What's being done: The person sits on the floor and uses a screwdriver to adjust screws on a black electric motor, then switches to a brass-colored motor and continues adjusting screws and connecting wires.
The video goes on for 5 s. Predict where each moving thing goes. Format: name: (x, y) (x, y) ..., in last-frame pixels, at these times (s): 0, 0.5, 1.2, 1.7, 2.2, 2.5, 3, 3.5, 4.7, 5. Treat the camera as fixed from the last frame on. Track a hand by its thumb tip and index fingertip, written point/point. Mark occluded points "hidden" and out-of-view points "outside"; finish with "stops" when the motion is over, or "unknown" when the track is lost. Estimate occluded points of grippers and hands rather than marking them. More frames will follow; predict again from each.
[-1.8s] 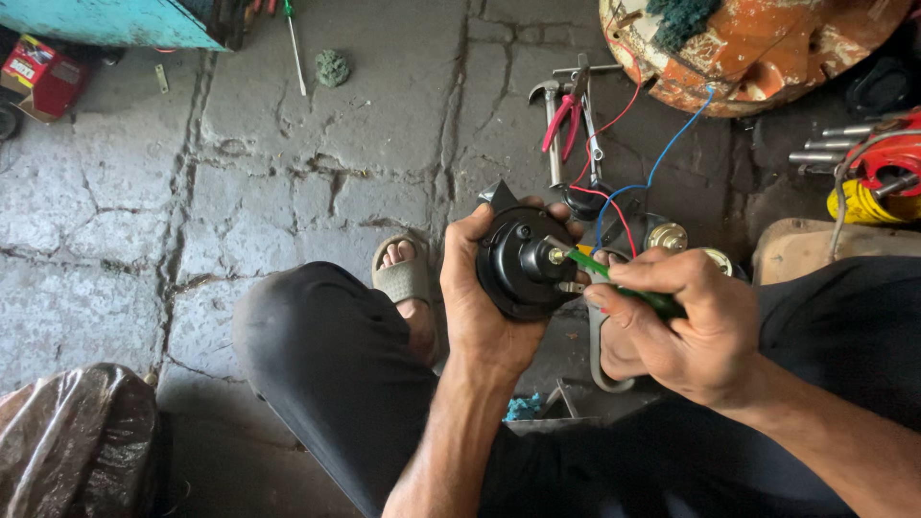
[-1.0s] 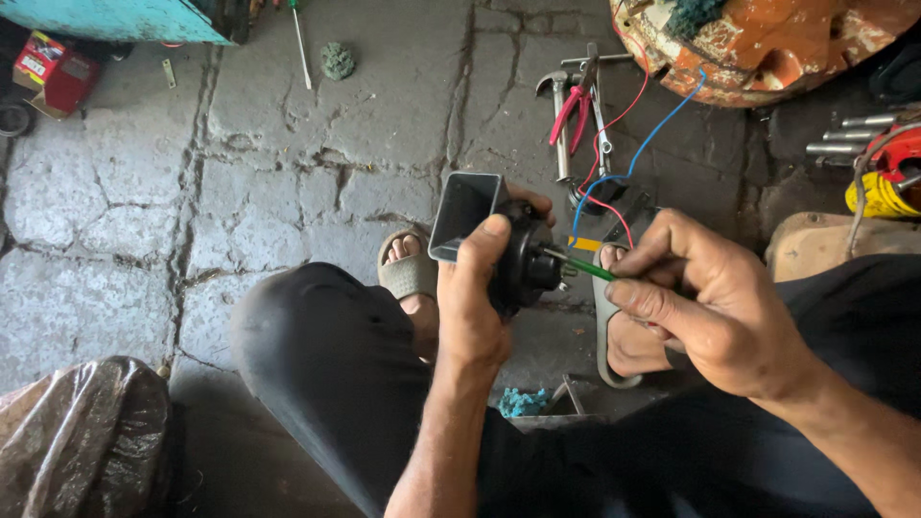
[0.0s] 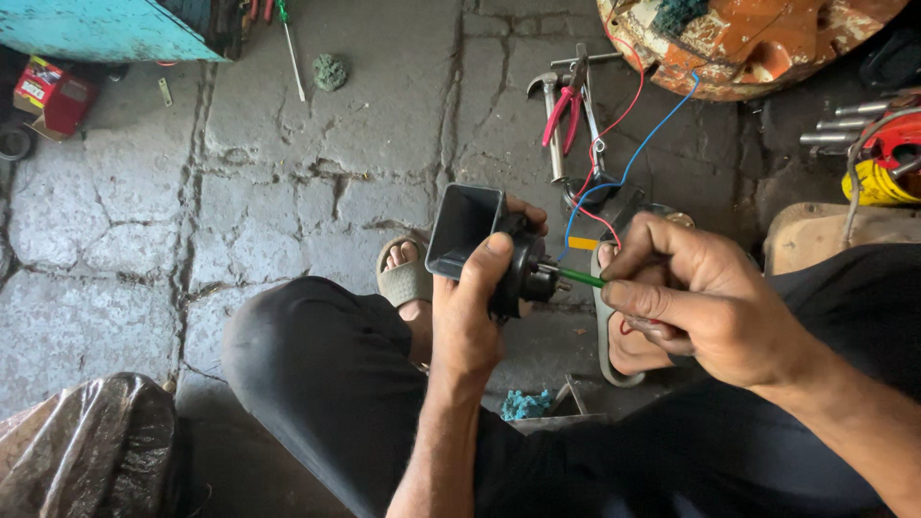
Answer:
black electric horn: (492, 252) (485, 256) (522, 263) (527, 263) (525, 264) (503, 257) (508, 260) (498, 253) (531, 260) (533, 262)
green-handled screwdriver: (599, 282) (606, 296) (606, 258) (604, 256) (605, 257) (602, 278) (606, 259) (593, 269) (616, 238) (611, 244)
red wire: (590, 214) (622, 195) (602, 194) (606, 196) (605, 188) (606, 186) (600, 195) (589, 204) (600, 191) (604, 184)
blue wire: (630, 163) (620, 161) (654, 172) (650, 170) (647, 168) (636, 165) (638, 169) (627, 166) (647, 168) (657, 173)
left hand: (498, 240)/(523, 215) (509, 255)/(514, 223) (469, 218)/(532, 212) (478, 217)/(536, 210) (470, 215)/(532, 210) (450, 215)/(507, 207) (466, 218)/(513, 207) (488, 227)/(514, 208) (479, 209)/(539, 201) (481, 214)/(544, 208)
right hand: (621, 287)/(630, 294) (614, 306)/(620, 299) (582, 271)/(617, 253) (584, 265)/(618, 251) (586, 274)/(620, 257) (590, 292)/(621, 272) (603, 282)/(622, 267) (608, 289)/(620, 283) (605, 253)/(641, 237) (599, 256)/(633, 242)

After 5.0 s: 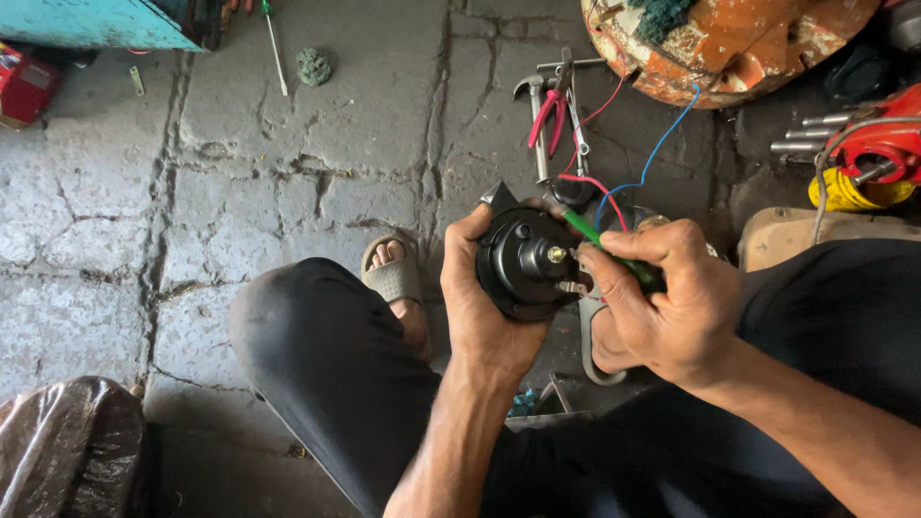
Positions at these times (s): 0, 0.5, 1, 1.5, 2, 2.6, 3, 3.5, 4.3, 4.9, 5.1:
black electric horn: (525, 259) (523, 260) (520, 261) (518, 262) (512, 262) (512, 262) (512, 261) (514, 262) (497, 257) (487, 252) (486, 253)
green-handled screwdriver: (602, 242) (607, 245) (584, 264) (585, 268) (583, 272) (580, 285) (587, 286) (579, 285) (610, 282) (604, 267) (605, 269)
red wire: (596, 183) (594, 179) (597, 185) (601, 184) (587, 186) (590, 185) (586, 186) (588, 186) (587, 190) (582, 200) (576, 209)
blue wire: (646, 173) (641, 168) (638, 167) (640, 167) (636, 165) (634, 167) (638, 168) (640, 171) (622, 164) stops
left hand: (474, 211)/(536, 205) (473, 212)/(531, 208) (467, 213)/(529, 206) (466, 213)/(531, 205) (462, 213)/(523, 204) (462, 214)/(524, 205) (460, 214)/(523, 205) (464, 214)/(526, 205) (455, 218)/(506, 202) (473, 230)/(511, 200) (476, 232)/(505, 199)
right hand: (589, 254)/(623, 239) (595, 259)/(634, 247) (572, 277)/(605, 264) (586, 282)/(600, 261) (605, 296)/(599, 268) (589, 309)/(582, 281) (600, 304)/(596, 280) (593, 304)/(589, 281) (627, 293)/(626, 273) (632, 275)/(619, 267) (643, 272)/(622, 270)

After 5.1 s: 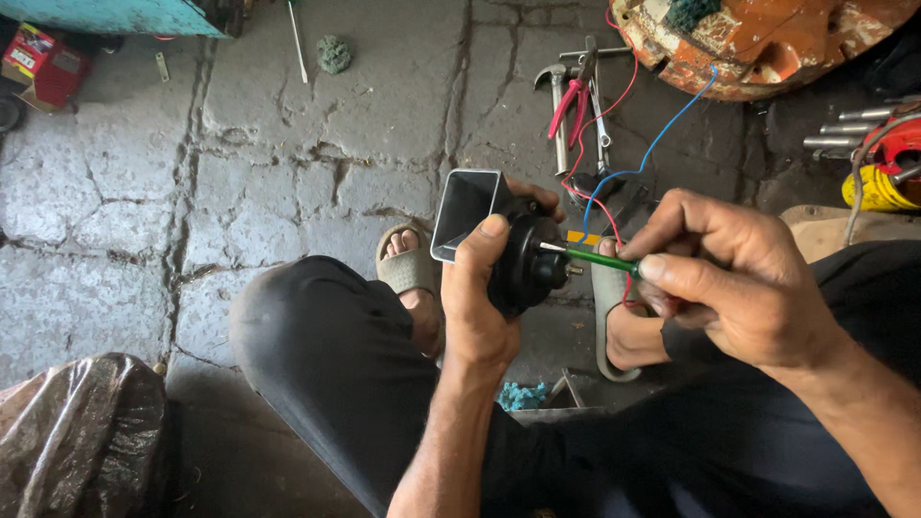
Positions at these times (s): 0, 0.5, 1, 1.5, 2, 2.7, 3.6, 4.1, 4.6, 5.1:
black electric horn: (502, 245) (486, 243) (505, 252) (531, 252) (528, 250) (502, 246) (491, 241) (480, 240) stops
green-handled screwdriver: (623, 265) (608, 274) (623, 236) (613, 235) (615, 224) (606, 264) (612, 267) (610, 271) (603, 272) (601, 269)
red wire: (596, 203) (652, 153) (589, 191) (595, 178) (595, 175) (592, 192) (601, 193) (635, 166) (647, 155) (626, 175)
blue wire: (643, 157) (634, 152) (641, 157) (653, 155) (658, 159) (634, 150) (642, 159) (641, 160) (625, 162) (624, 163)
left hand: (492, 224)/(523, 190) (482, 226)/(508, 199) (468, 218)/(516, 198) (476, 207)/(538, 194) (472, 209)/(532, 192) (478, 223)/(510, 186) (501, 232)/(519, 200) (486, 229)/(506, 201) (487, 230)/(501, 210) (489, 234)/(503, 209)
right hand: (663, 269)/(641, 266) (615, 295)/(605, 273) (635, 259)/(635, 221) (609, 261)/(640, 224) (612, 256)/(639, 220) (629, 278)/(612, 256) (641, 276)/(623, 268) (618, 295)/(588, 259) (607, 302)/(601, 285) (609, 294)/(610, 274)

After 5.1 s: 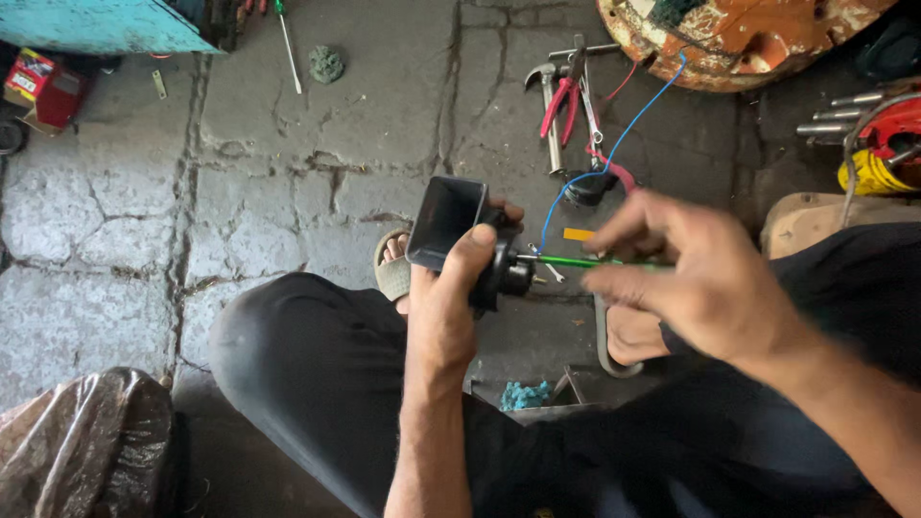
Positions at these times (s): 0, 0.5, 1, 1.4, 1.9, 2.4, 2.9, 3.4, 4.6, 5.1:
black electric horn: (468, 242) (469, 242) (503, 251) (515, 246) (514, 247) (489, 244) (486, 239) (482, 239) (525, 248) (524, 250)
green-handled screwdriver: (593, 263) (589, 270) (590, 232) (587, 244) (586, 240) (592, 253) (595, 256) (599, 261) (598, 215) (597, 217)
red wire: (613, 168) (629, 158) (587, 174) (602, 168) (591, 166) (592, 173) (593, 187) (581, 201) (583, 169) (582, 168)
blue wire: (610, 157) (606, 154) (634, 152) (651, 156) (639, 148) (619, 149) (622, 154) (621, 153) (642, 153) (639, 151)
left hand: (480, 233)/(494, 208) (476, 228)/(495, 212) (453, 207)/(514, 200) (462, 201)/(522, 196) (457, 203)/(517, 192) (455, 211)/(496, 195) (479, 220)/(501, 196) (497, 231)/(512, 204) (463, 210)/(517, 199) (462, 212)/(516, 199)
right hand: (601, 287)/(602, 268) (590, 301)/(583, 286) (579, 255)/(596, 227) (571, 256)/(595, 227) (571, 256)/(594, 226) (584, 274)/(584, 253) (599, 268)/(595, 272) (611, 267)/(611, 275) (589, 228)/(609, 207) (586, 228)/(608, 209)

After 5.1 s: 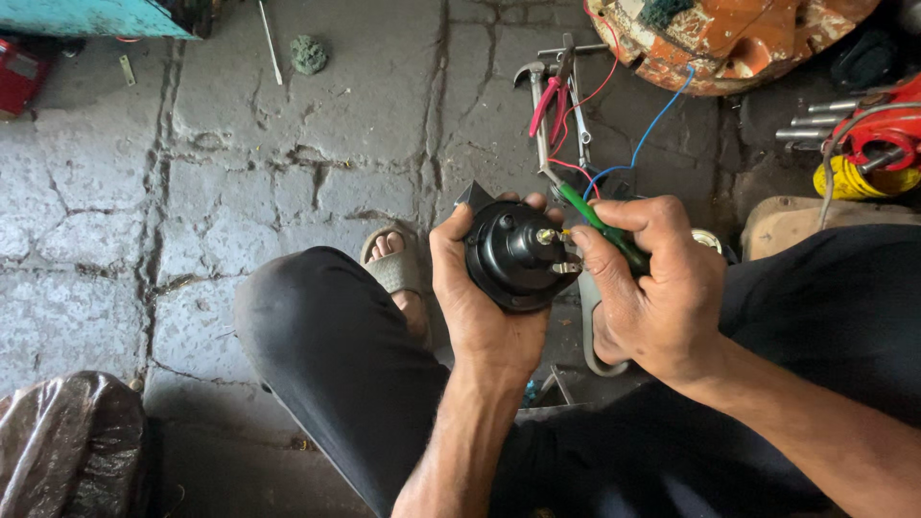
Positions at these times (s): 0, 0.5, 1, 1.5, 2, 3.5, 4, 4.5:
black electric horn: (518, 252) (515, 252) (514, 253) (513, 254) (483, 247) (463, 248) (461, 249) (510, 257)
green-handled screwdriver: (593, 220) (589, 220) (583, 224) (579, 227) (595, 251) (579, 272) (584, 269) (576, 239)
red wire: (578, 170) (581, 170) (576, 171) (577, 174) (580, 186) (623, 162) (613, 158) (551, 188)
blue wire: (635, 154) (631, 154) (631, 151) (632, 153) (613, 155) (616, 163) (611, 166) (644, 161)
left hand: (455, 213)/(510, 200) (451, 212)/(505, 200) (451, 214)/(504, 202) (454, 216)/(507, 203) (469, 217)/(494, 201) (472, 234)/(486, 216) (471, 233)/(485, 219) (457, 214)/(510, 205)
right hand: (581, 231)/(604, 212) (575, 234)/(598, 216) (575, 237)/(595, 215) (574, 236)/(593, 217) (594, 265)/(582, 254) (597, 308)/(589, 270) (578, 305)/(575, 293) (574, 262)/(588, 225)

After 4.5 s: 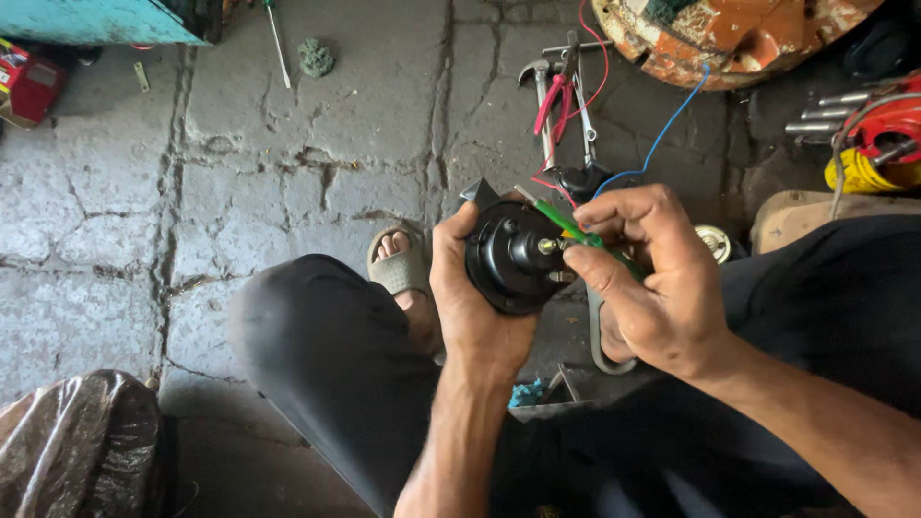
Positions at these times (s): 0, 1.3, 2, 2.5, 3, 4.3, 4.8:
black electric horn: (514, 253) (485, 247) (472, 242) (504, 260) (510, 255) (480, 247) (475, 247)
green-handled screwdriver: (580, 235) (587, 253) (589, 265) (595, 222) (571, 241) (605, 254) (611, 264)
red wire: (554, 184) (582, 174) (624, 162) (564, 174) (563, 176) (588, 174) (594, 171)
blue wire: (648, 155) (621, 147) (611, 149) (637, 155) (633, 148) (621, 150) (619, 150)
left hand: (461, 211)/(514, 201) (458, 220)/(495, 195) (477, 224)/(491, 199) (456, 220)/(509, 208) (449, 221)/(508, 202) (465, 225)/(489, 192) (471, 229)/(493, 199)
right hand: (578, 258)/(592, 220) (606, 267)/(606, 264) (606, 280)/(596, 271) (595, 242)/(607, 220) (570, 259)/(583, 239) (628, 256)/(611, 246) (624, 280)/(608, 271)

